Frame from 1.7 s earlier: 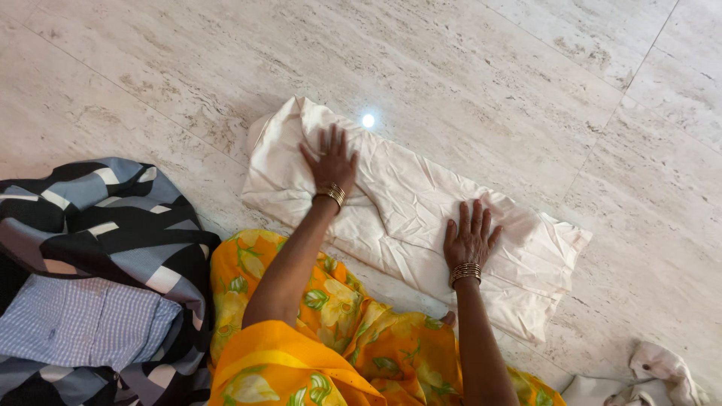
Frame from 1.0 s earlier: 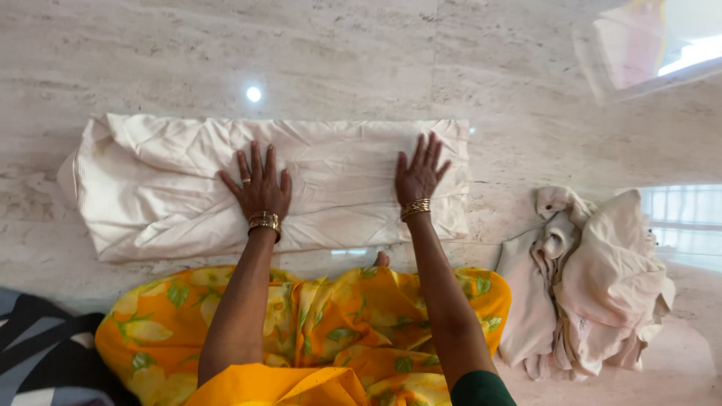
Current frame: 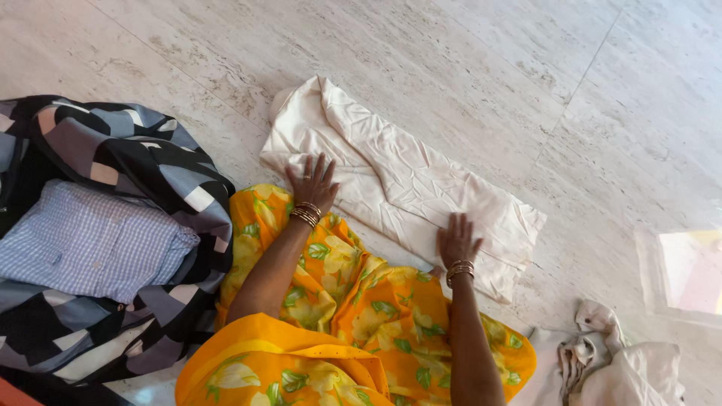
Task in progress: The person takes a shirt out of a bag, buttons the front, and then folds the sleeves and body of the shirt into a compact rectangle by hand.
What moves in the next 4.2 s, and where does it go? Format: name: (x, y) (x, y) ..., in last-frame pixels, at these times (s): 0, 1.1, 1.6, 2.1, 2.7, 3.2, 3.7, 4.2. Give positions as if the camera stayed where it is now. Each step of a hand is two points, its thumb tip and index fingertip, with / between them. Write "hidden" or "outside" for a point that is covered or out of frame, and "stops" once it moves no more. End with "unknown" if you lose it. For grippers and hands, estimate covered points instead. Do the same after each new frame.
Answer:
left hand: (336, 184)/(331, 162) (370, 219)/(375, 190) (376, 219)/(381, 190) (378, 273)/(369, 273) (364, 217)/(363, 210) (312, 189)/(314, 186) (382, 219)/(388, 206) (382, 219)/(391, 196)
right hand: (440, 229)/(454, 212) (428, 243)/(447, 233) (429, 244)/(452, 232) (405, 288)/(404, 290) (439, 287)/(441, 280) (494, 296)/(496, 290) (546, 304)/(544, 321) (453, 244)/(472, 238)

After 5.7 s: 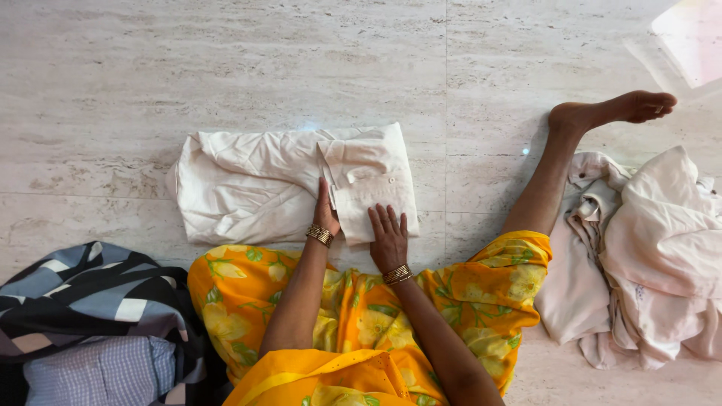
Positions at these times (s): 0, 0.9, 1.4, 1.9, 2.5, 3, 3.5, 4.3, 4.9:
cream button-up shirt: (298, 186) (299, 192) (290, 187) (290, 187) (294, 182) (313, 203) (330, 196) (332, 187) (301, 184)
left hand: (314, 181)/(342, 176) (350, 202)/(336, 182) (357, 206)/(349, 183) (358, 221)/(355, 197) (362, 220)/(359, 197) (394, 226)/(391, 205) (399, 232)/(394, 212) (394, 219)/(396, 202) (324, 207)/(318, 196)
right hand: (380, 234)/(370, 210) (374, 145)/(376, 144) (380, 164)/(373, 160) (353, 158)/(351, 141) (398, 173)/(416, 158) (429, 199)/(438, 185) (366, 168)/(374, 147) (417, 195)/(429, 184) (366, 209)/(381, 197)

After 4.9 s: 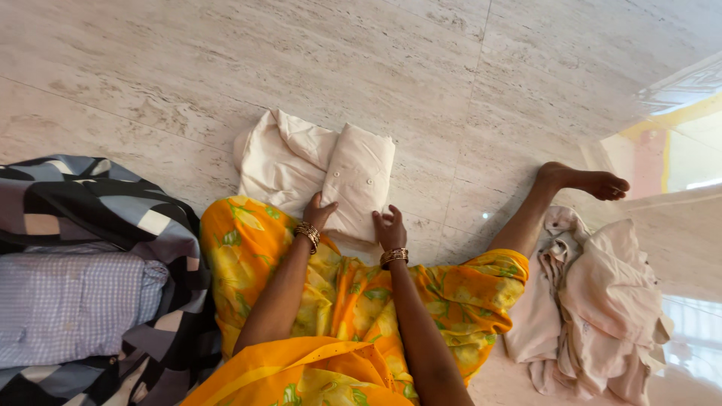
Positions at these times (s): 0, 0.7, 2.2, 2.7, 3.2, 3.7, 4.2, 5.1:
cream button-up shirt: (320, 175) (333, 190) (321, 168) (325, 156) (379, 202) (389, 200) stops
left hand: (341, 199)/(334, 189) (366, 233)/(367, 213) (334, 175)/(346, 168) (305, 168)/(286, 158) (379, 203)/(376, 197) (387, 197)/(383, 173) (387, 199)/(380, 177) (373, 190)/(368, 168)
right hand: (374, 213)/(388, 207) (361, 197)/(359, 180) (346, 185)/(362, 167) (343, 197)/(354, 192) (421, 207)/(429, 199) (399, 196)/(410, 180) (400, 193)/(409, 178) (415, 186)/(427, 173)

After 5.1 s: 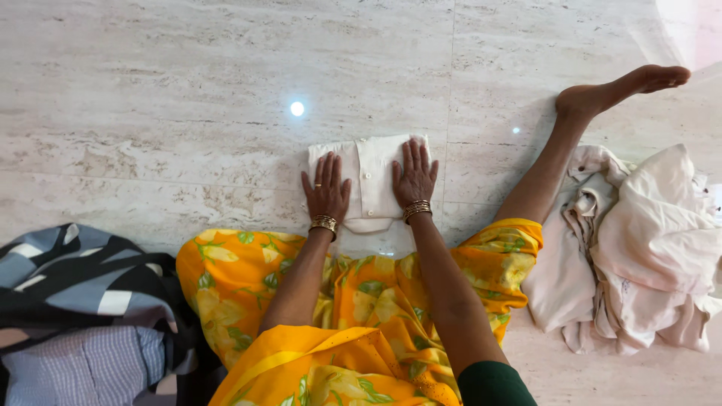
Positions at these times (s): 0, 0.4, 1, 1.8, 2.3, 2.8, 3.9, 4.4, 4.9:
cream button-up shirt: (369, 180) (361, 171) (358, 174) (356, 183) (356, 185) (360, 185) (359, 196) (358, 194) (350, 194)
left hand: (348, 180)/(336, 157) (286, 198)/(280, 193) (298, 194)/(294, 192) (319, 208)/(313, 197) (336, 187)/(328, 172) (338, 181)/(324, 159) (301, 225)/(307, 216) (351, 193)/(347, 169) (343, 197)/(339, 173)
right hand: (396, 163)/(409, 143) (423, 203)/(425, 194) (315, 204)/(296, 187) (318, 201)/(315, 197) (339, 183)/(339, 169) (376, 156)/(394, 135) (434, 207)/(425, 196) (353, 192)/(353, 169) (376, 162)/(381, 141)

